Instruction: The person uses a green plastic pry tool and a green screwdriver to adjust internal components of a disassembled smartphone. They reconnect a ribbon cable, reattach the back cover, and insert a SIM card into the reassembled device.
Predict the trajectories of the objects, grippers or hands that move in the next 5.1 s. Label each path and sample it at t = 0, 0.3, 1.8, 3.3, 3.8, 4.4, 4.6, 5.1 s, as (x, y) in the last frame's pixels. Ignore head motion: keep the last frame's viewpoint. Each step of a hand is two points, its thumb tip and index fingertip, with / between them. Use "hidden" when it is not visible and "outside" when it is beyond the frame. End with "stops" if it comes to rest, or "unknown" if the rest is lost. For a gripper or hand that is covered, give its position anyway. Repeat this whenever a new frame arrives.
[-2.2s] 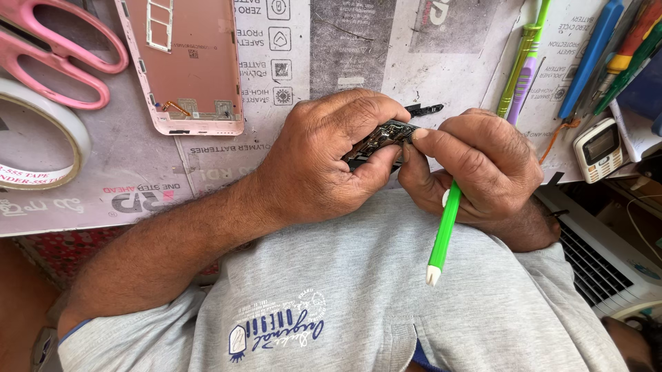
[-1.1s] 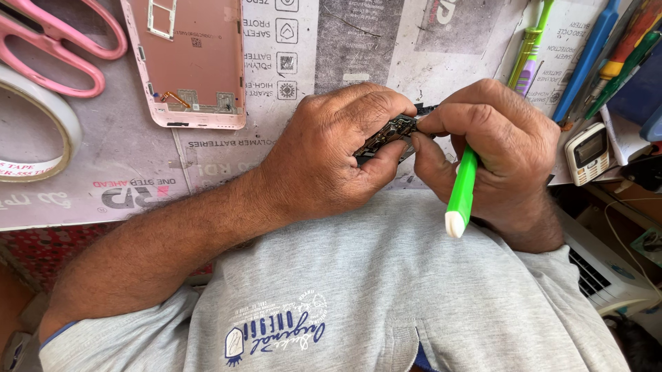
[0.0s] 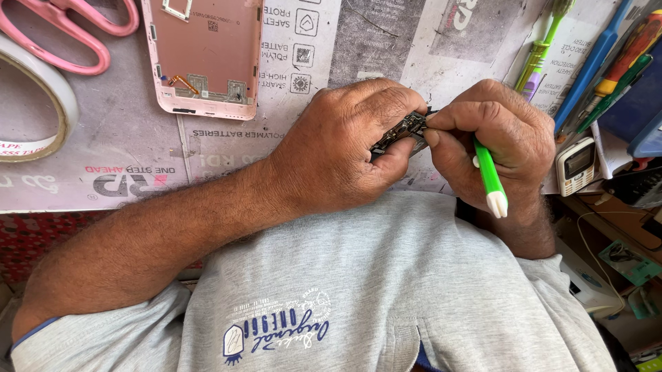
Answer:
green utility knife: (487, 168) (491, 177) (471, 171) (453, 197) (460, 199) (529, 122) stops
right hand: (425, 122)/(439, 116) (424, 125)/(436, 114) (416, 125)/(441, 120) (418, 124)/(436, 112) (418, 126)/(432, 117) (429, 142)/(441, 127) stops

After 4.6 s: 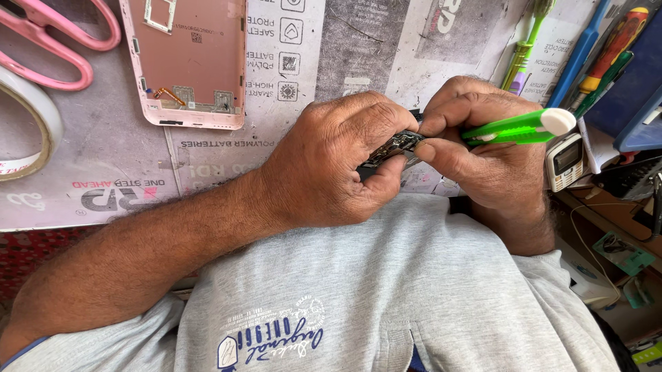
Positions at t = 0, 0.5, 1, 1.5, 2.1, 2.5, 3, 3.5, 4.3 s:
green utility knife: (510, 129) (508, 130) (509, 135) (501, 137) (495, 151) (493, 153) (482, 156) (490, 173) (568, 170)
left hand: (400, 159)/(414, 131) (401, 158)/(409, 134) (399, 160)/(412, 133) (398, 157)/(410, 127) (397, 155)/(409, 133) (404, 153)/(412, 135) (406, 148)/(410, 131) (398, 156)/(401, 145) (385, 148)/(389, 141)
right hand: (418, 151)/(427, 137) (419, 150)/(428, 139) (419, 152)/(424, 140) (416, 152)/(423, 137) (415, 152)/(421, 139) (416, 163)/(422, 142) (412, 162)/(420, 141) (414, 163)/(431, 143) (511, 171)/(505, 143)

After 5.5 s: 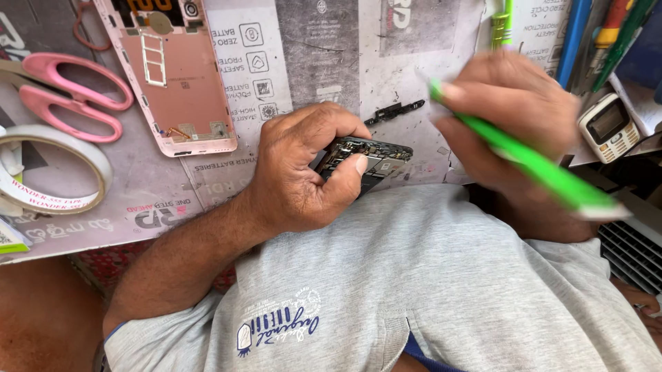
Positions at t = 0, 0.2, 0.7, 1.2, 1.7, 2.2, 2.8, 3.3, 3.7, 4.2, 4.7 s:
green utility knife: (522, 155) (522, 176) (521, 166) (518, 159) (519, 142) (516, 139) (513, 141) (511, 150) (510, 152) (497, 175) (472, 178)
left hand: (355, 159)/(360, 139) (362, 155)/(363, 137) (362, 156)/(365, 141) (364, 155)/(366, 139) (364, 160)/(366, 145) (368, 163)/(368, 148) (367, 163)/(369, 148) (367, 165)/(369, 150) (362, 163)/(364, 152) stops
right hand: (424, 114)/(432, 93) (434, 180)/(429, 148) (427, 171)/(431, 140) (429, 169)/(427, 140) (432, 158)/(427, 140) (438, 159)/(429, 141) (435, 160)/(429, 142) (436, 171)/(429, 152) (436, 172)/(428, 150) (439, 169)/(430, 134) (400, 166)/(415, 151)

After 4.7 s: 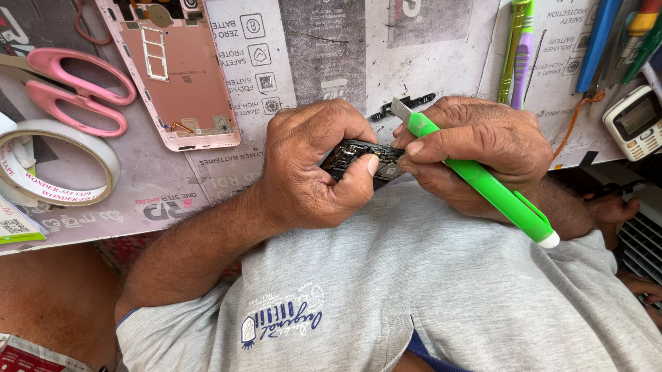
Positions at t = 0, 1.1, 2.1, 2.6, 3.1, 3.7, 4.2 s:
green utility knife: (478, 177) (484, 159) (469, 165) (598, 161) (589, 114) (579, 68) (579, 68)
small black plastic bracket: (403, 105) (403, 105) (403, 105) (403, 105) (403, 105) (449, 66) (409, 87)
left hand: (363, 158)/(363, 147) (353, 154)/(359, 132) (360, 131)/(356, 131) (371, 144)/(368, 95) (363, 132)/(338, 147) (370, 139)/(370, 111) (378, 110)/(390, 89)
right hand: (403, 163)/(418, 148) (407, 141)/(417, 127) (393, 139)/(411, 129) (600, 100)/(619, 98) (549, 91)/(533, 67) (464, 112)/(479, 113) (417, 115)/(449, 112)

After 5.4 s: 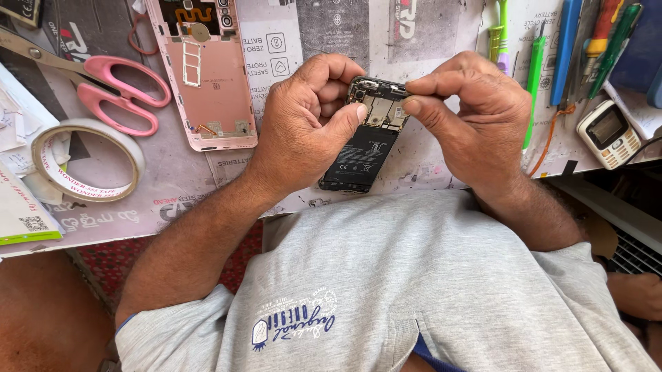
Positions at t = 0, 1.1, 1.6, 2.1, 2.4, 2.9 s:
opened black smartphone: (366, 136) (370, 137) (368, 138) (382, 134) (386, 134) (380, 128)
left hand: (360, 108)/(364, 80) (362, 96)/(360, 85) (359, 101)/(358, 88) (380, 127)/(373, 82) (406, 168)/(382, 89) (384, 144)/(378, 86)
right hand: (406, 104)/(417, 95) (411, 108)/(406, 88) (412, 105)/(398, 101) (406, 93)/(396, 93) (402, 85)/(394, 84) (447, 79)/(456, 63)

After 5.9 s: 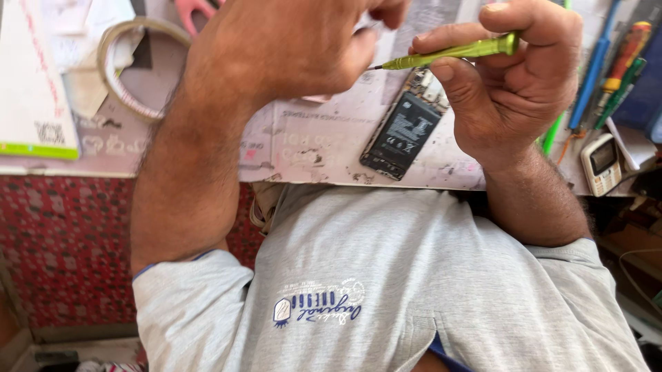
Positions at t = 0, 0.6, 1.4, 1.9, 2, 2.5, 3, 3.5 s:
lime green precision screwdriver: (447, 54) (551, 26) (544, 19) (547, 26) (543, 32) (539, 36) (538, 65) (507, 57)
left hand: (372, 36)/(382, 20) (400, 63)/(407, 28) (427, 57)/(430, 40) (428, 54)/(423, 45) (427, 54)/(423, 45) (425, 54)/(419, 44) (384, 104)/(402, 68) (381, 110)/(392, 80)
right hand: (440, 66)/(496, 17) (544, 46)/outside (560, 23)/outside (546, 36)/outside (532, 47)/(591, 9) (519, 55)/(590, 14) (507, 92)/(577, 55) (478, 77)/(535, 39)

